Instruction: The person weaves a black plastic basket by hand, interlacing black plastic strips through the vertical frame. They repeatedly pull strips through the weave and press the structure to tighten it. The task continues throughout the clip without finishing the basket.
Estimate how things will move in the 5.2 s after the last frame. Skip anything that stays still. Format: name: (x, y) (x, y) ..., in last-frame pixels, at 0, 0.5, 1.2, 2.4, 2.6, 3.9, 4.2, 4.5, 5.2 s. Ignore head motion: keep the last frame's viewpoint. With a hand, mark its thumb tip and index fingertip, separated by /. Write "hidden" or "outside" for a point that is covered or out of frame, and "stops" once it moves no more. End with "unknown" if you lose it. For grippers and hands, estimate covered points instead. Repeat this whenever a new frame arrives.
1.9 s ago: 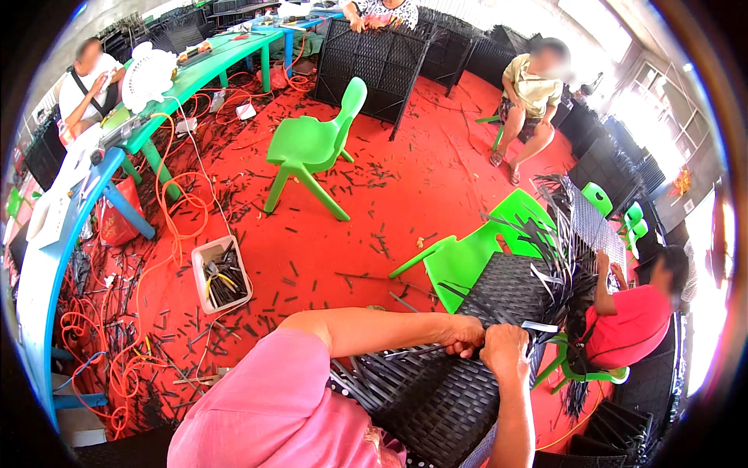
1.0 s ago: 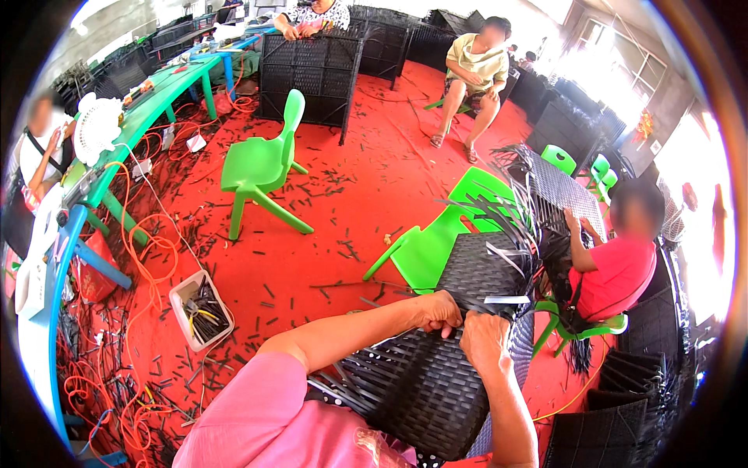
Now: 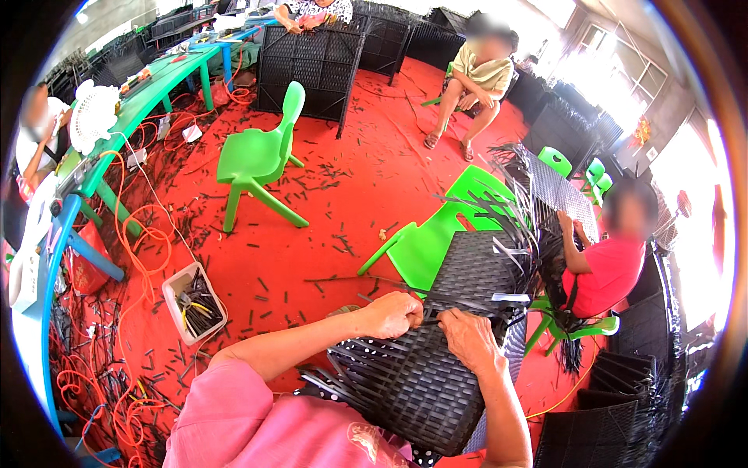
black woven plastic basket: (446, 339) (449, 339) (452, 338) (449, 335) (446, 337) (458, 336) stops
black plastic strip: (428, 316) (428, 318) (446, 294) (415, 288) (408, 298) (394, 310) stops
left hand: (414, 320)/(413, 324) (417, 325)/(412, 331) (429, 315)/(436, 316) (402, 285)/(403, 287) (399, 288)/(400, 290) (360, 295)/(357, 300) (359, 292)/(363, 293) (458, 323)/(476, 316) (461, 329)/(476, 322)
right hand: (446, 326)/(445, 320) (444, 327)/(448, 328) (466, 307)/(464, 303) (448, 295)/(441, 287) (418, 302)/(413, 302) (441, 385)/(444, 368) (505, 357)/(508, 346) (509, 342)/(506, 331) (507, 347)/(508, 331)

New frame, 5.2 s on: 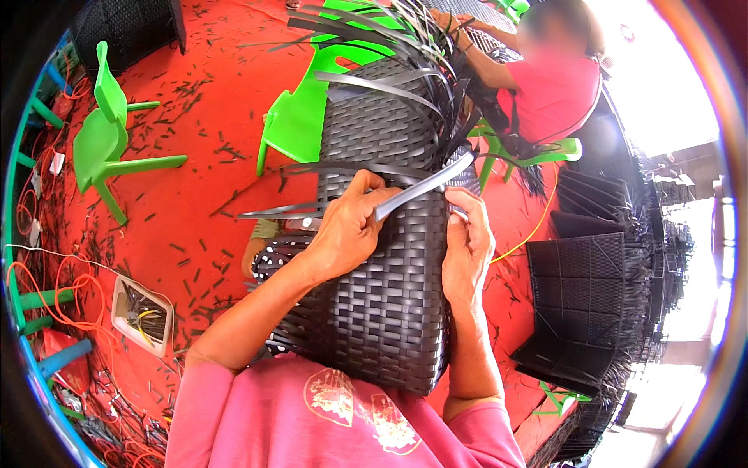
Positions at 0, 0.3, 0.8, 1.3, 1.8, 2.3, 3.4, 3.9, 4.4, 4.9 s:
black woven plastic basket: (386, 228) (388, 226) (397, 228) (395, 232) (378, 239) (378, 243) (372, 242) (386, 247) (415, 253) (387, 241)
black plastic strip: hidden hidden hidden hidden hidden hidden hidden (381, 248) (410, 300) (427, 285)
left hand: (380, 211)/(398, 195) (379, 219)/(397, 201) (383, 175)/(385, 168) (365, 169)/(374, 142) (387, 190)/(388, 173) (410, 192)/(403, 185) (379, 216)/(372, 230) (336, 268)/(327, 272) (396, 313)/(394, 309) (374, 278)/(363, 274)
right hand: (455, 217)/(449, 196) (453, 221)/(447, 202) (450, 212)/(448, 190) (435, 194)/(441, 175) (430, 194)/(433, 171) (341, 289)/(365, 260) (414, 216)/(412, 204) (436, 229)/(438, 221) (425, 317)/(422, 307) (483, 299)/(481, 292)

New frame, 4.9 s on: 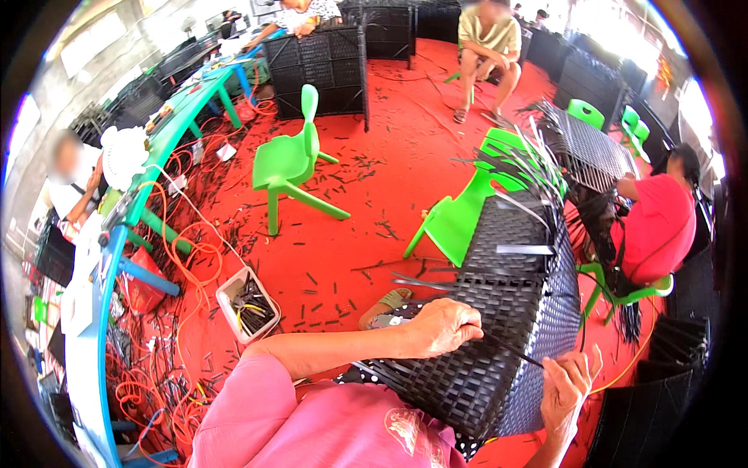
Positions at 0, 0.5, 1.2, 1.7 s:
black woven plastic basket: (497, 310) (513, 302) (525, 317) (521, 313)
black plastic strip: (513, 350) (512, 350) (515, 361) (551, 316)
left hand: (479, 335)/(472, 332) (503, 350)/(496, 347) (502, 346)/(508, 344) (514, 284)/(518, 285)
right hand: (549, 371)/(549, 364) (522, 370)/(529, 345) (528, 380)/(532, 370) (555, 333)/(555, 338)

